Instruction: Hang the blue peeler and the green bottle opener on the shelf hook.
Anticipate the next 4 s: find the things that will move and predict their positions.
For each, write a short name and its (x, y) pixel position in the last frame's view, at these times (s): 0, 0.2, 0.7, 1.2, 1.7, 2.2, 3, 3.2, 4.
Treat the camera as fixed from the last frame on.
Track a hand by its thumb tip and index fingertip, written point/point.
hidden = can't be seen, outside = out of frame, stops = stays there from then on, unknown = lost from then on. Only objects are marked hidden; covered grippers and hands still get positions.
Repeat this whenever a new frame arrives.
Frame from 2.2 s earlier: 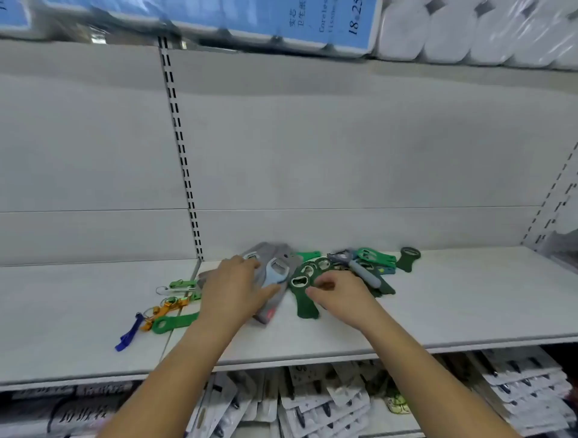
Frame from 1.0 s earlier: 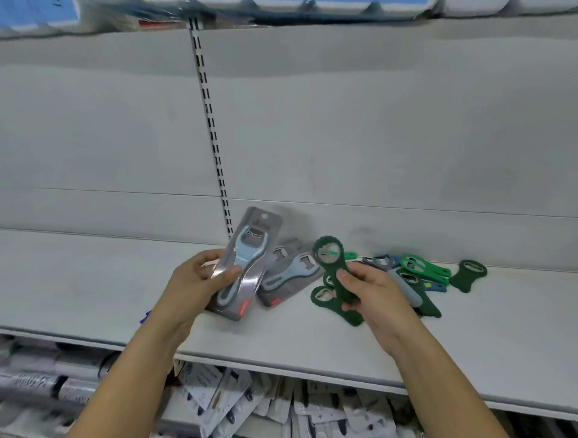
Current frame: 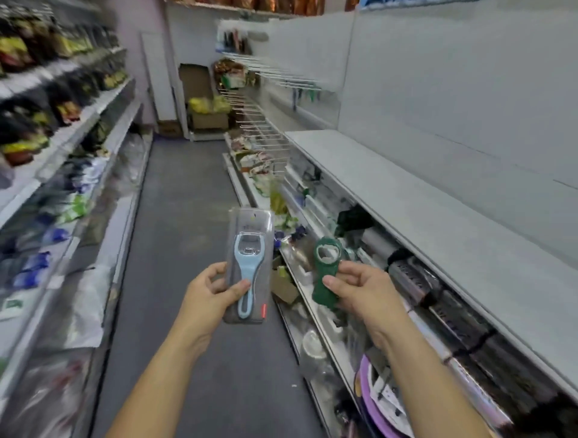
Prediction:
blue peeler in grey pack: (249, 266) (196, 241) (178, 180) (174, 134) (188, 109) (220, 100) (252, 98) (253, 94) (259, 93)
dark green round-head bottle opener: (327, 271) (262, 236) (224, 178) (213, 130) (219, 110) (245, 103) (262, 102) (261, 99) (265, 92)
left hand: (249, 285)/(240, 269) (197, 258)/(190, 246) (180, 193)/(174, 188) (174, 144)/(171, 141) (186, 117)/(186, 113) (218, 105)/(218, 103) (247, 98)/(249, 97) (247, 93)/(250, 93) (254, 92)/(256, 91)
right hand: (324, 282)/(327, 270) (262, 246)/(263, 237) (225, 184)/(222, 178) (213, 135)/(212, 128) (217, 113)/(216, 108) (243, 104)/(243, 101) (257, 102)/(259, 99) (257, 99)/(258, 95) (260, 91)/(261, 88)

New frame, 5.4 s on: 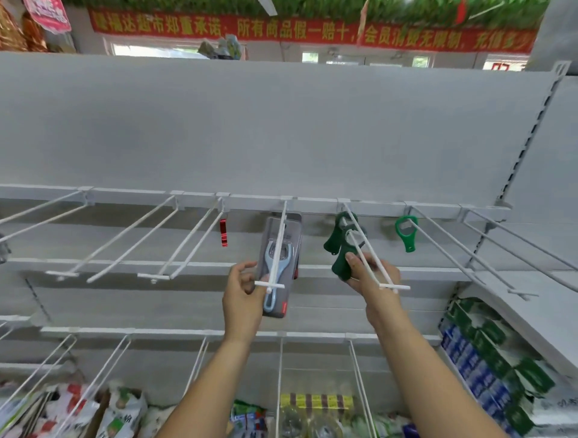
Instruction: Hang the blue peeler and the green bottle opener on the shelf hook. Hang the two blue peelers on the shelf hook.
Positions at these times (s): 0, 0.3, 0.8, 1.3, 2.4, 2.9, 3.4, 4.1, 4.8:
blue peeler in grey pack: (278, 266) (282, 255) (287, 254) stops
dark green round-head bottle opener: (348, 255) (342, 237) stops
left hand: (269, 277)/(257, 264) (276, 265)/(263, 256) (272, 282)/(266, 270) (417, 349)/(413, 324) outside outside outside outside outside
right hand: (346, 259)/(349, 258) (341, 244)/(343, 244) (352, 258)/(349, 262) (486, 373)/(486, 357) unknown

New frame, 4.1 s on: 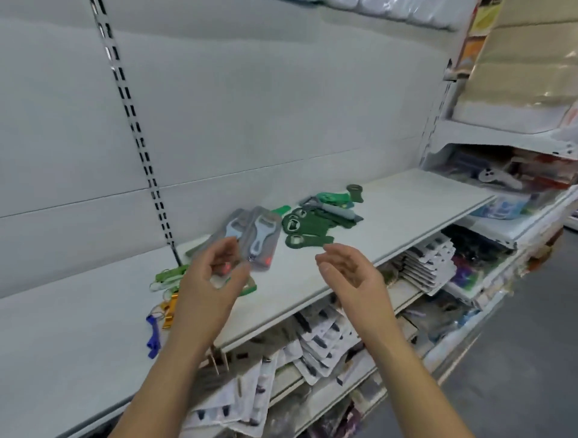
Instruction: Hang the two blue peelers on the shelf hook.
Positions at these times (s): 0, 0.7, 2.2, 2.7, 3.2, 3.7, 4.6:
blue peeler in grey pack: (261, 237) (259, 234) (249, 248) (232, 219) outside hidden hidden
blue peeler in grey pack: (230, 230) (226, 238) (185, 220) (145, 230) outside hidden hidden
left hand: (248, 264)/(238, 239) (231, 246)/(211, 239) (185, 233)/(157, 229) (147, 239)/(130, 233) outside unknown
right hand: (321, 264)/(321, 249) (248, 238)/(269, 241) (238, 256)/(260, 244) (231, 224)/(229, 208) (20, 412)/outside unknown

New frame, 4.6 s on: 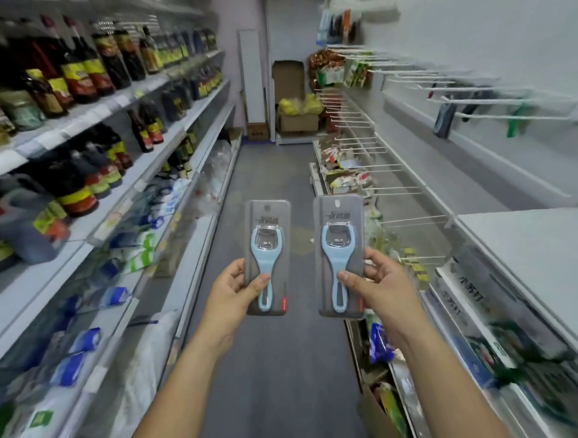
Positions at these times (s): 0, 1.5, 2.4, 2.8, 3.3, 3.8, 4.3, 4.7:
blue peeler in grey pack: (340, 256) (379, 98) (354, 85) (345, 73) (349, 73) (395, 84) (405, 83) (378, 62)
blue peeler in grey pack: (266, 257) (361, 114) (374, 117) (370, 118) (367, 116) (365, 116) (365, 115) (361, 113)
left hand: (266, 277)/(262, 264) (357, 124)/(359, 120) (368, 125)/(373, 121) (364, 124)/(369, 122) (361, 121)/(368, 122) (359, 123)/(365, 121) (358, 123)/(364, 120) (354, 119)/(363, 119)
right hand: (340, 276)/(345, 256) (385, 130)/(391, 126) (372, 131)/(381, 129) (365, 118)/(374, 113) (369, 114)/(376, 109) (414, 111)/(414, 115) (419, 113)/(423, 131) (381, 129)/(386, 127)

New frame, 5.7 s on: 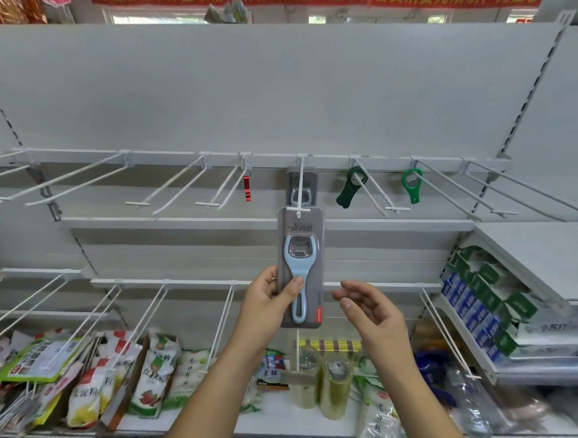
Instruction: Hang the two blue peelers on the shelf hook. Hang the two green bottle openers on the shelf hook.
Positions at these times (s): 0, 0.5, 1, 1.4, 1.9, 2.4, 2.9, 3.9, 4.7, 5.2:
blue peeler in grey pack: (301, 266) (301, 226) (301, 209) (301, 214) stops
left hand: (299, 279)/(297, 272) (300, 234)/(299, 235) (299, 226)/(298, 236) (308, 275)/(303, 256) outside outside outside outside outside outside
right hand: (343, 303)/(343, 286) (354, 292)/(353, 273) (354, 285)/(354, 266) (370, 299)/(371, 277) outside outside outside outside outside outside

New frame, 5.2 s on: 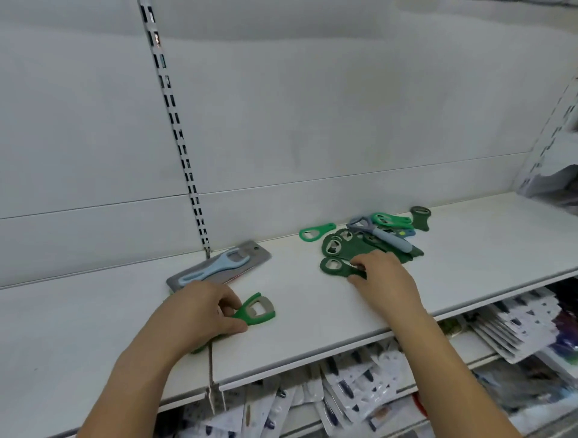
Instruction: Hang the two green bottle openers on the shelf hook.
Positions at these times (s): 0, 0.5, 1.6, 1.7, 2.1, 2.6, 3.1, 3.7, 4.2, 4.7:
long bright green bottle opener: (244, 315) (240, 299) outside hidden hidden hidden hidden hidden hidden hidden
dark green round-head bottle opener: (344, 268) (342, 257) outside outside hidden hidden hidden hidden hidden hidden
left hand: (250, 325)/(244, 305) (231, 309)/(243, 303) outside unknown
right hand: (349, 272)/(351, 258) (353, 260)/(350, 272) outside outside unknown

